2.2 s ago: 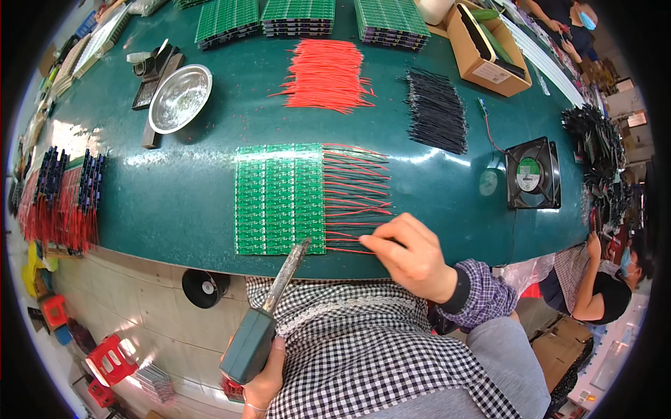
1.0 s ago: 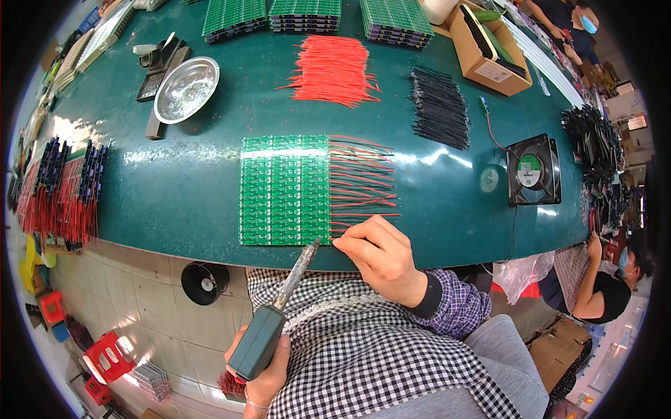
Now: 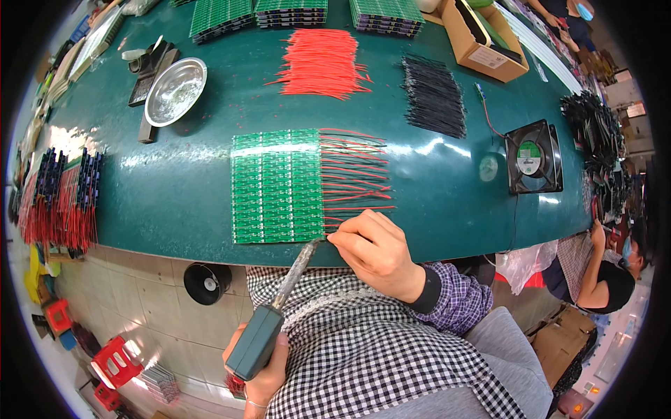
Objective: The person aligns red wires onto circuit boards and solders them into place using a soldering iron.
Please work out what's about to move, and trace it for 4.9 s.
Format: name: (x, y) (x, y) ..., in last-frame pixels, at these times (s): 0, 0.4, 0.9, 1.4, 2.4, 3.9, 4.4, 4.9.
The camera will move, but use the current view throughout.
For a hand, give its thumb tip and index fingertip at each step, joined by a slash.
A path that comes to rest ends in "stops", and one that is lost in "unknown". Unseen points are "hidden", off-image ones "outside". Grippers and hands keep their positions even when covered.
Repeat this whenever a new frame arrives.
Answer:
gray soldering gun: (265, 319) (253, 321) (264, 316) (256, 322) (140, 278) (137, 189) (148, 191) (146, 184)
single red wire: (332, 239) (332, 239) (333, 238) (332, 238) (361, 241) stops
left hand: (280, 338)/(270, 333) (274, 336)/(256, 330) (280, 333)/(264, 327) (277, 336)/(261, 329) (179, 287)/(160, 276) (149, 205)/(156, 188) (160, 208)/(166, 192) (163, 201)/(170, 188)
right hand: (339, 243)/(336, 237) (337, 243)/(335, 239) (337, 244)/(337, 239) (335, 242)/(337, 239) (438, 154)/(441, 142) (459, 105)/(484, 72) (334, 62)/(321, 46) (317, 63)/(318, 61)

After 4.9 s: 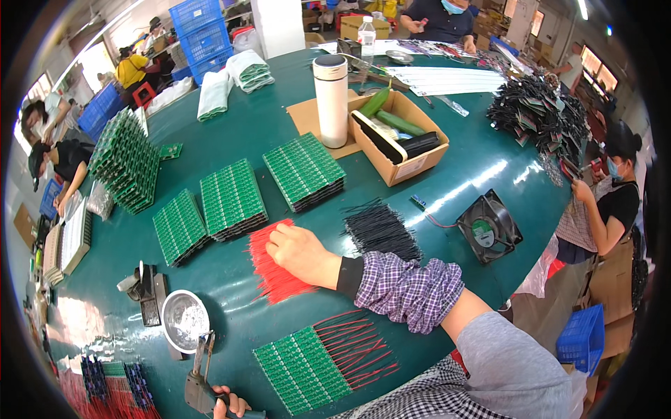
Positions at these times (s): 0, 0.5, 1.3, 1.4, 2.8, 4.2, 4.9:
gray soldering gun: (198, 390) (194, 377) hidden hidden (201, 388) (208, 381) (205, 380)
small bunch of red wires: hidden hidden (263, 248) (272, 254) (311, 287) (326, 291) (326, 287)
right hand: (279, 254)/(279, 251) (276, 253)/(275, 250) (276, 262)/(271, 255) (290, 272)/(282, 266) (326, 306)/(326, 301) (347, 299)/(342, 295) (342, 299)/(340, 294)

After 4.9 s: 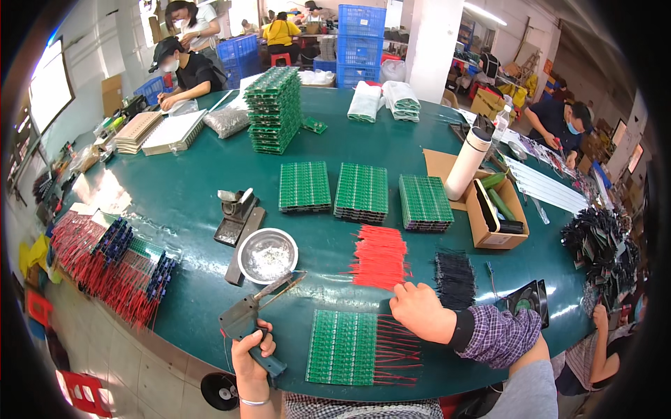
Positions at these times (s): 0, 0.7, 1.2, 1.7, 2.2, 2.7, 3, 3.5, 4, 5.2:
gray soldering gun: (244, 312) (240, 312) (261, 343) (305, 362) (310, 362) (306, 363) (311, 363) (237, 365) (278, 365) (287, 368)
small bunch of red wires: (397, 295) (393, 297) (360, 321) stops
left hand: (258, 335)/(260, 323) (251, 333)/(255, 321) (283, 370)/(267, 348) (315, 379)/(302, 371) (316, 380)/(307, 375) (314, 380)/(306, 374) (316, 381)/(309, 376) (260, 370)/(242, 355) (293, 384)/(276, 366) (299, 385)/(289, 375)
right hand: (403, 311)/(404, 306) (396, 313)/(396, 306) (369, 327)/(366, 320) stops

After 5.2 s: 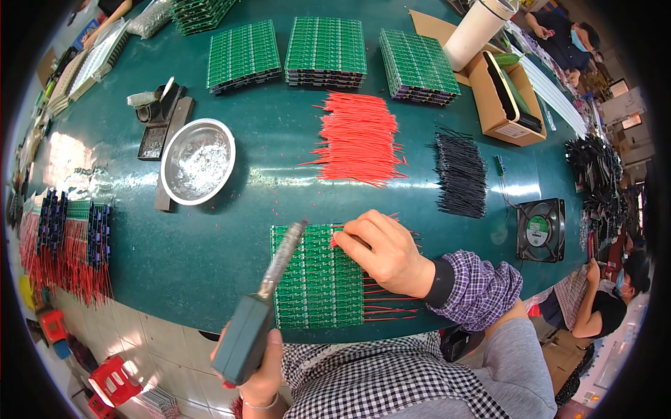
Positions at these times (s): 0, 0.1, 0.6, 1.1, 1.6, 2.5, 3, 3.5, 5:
gray soldering gun: (252, 314) (216, 330) (252, 304) (263, 315) (276, 314) (217, 313) hidden hidden hidden
left hand: (272, 334)/(256, 324) (246, 331)/(224, 320) (261, 329)/(241, 312) (281, 338)/(258, 323) (289, 338)/(276, 329) (233, 325)/(211, 314) (200, 291)/(181, 278) (170, 295)/(168, 290) (270, 227)/(275, 227)
right hand: (351, 249)/(347, 238) (350, 248)/(347, 238) (350, 248)/(346, 238) (350, 259)/(343, 243) (351, 257)/(346, 245) (351, 257)/(348, 246) (320, 252)/(324, 245) (309, 268)/(324, 264) (306, 312)/(301, 299)

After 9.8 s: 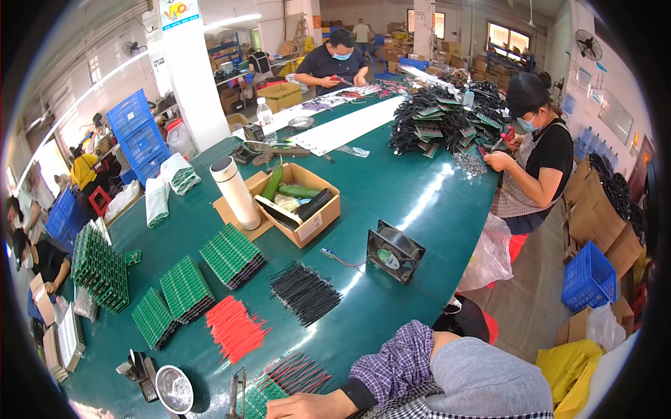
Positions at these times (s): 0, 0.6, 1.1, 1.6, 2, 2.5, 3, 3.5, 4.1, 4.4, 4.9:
gray soldering gun: (235, 411) (232, 401) (232, 399) (232, 403) (234, 404) (238, 404) (238, 405) outside outside outside (244, 397)

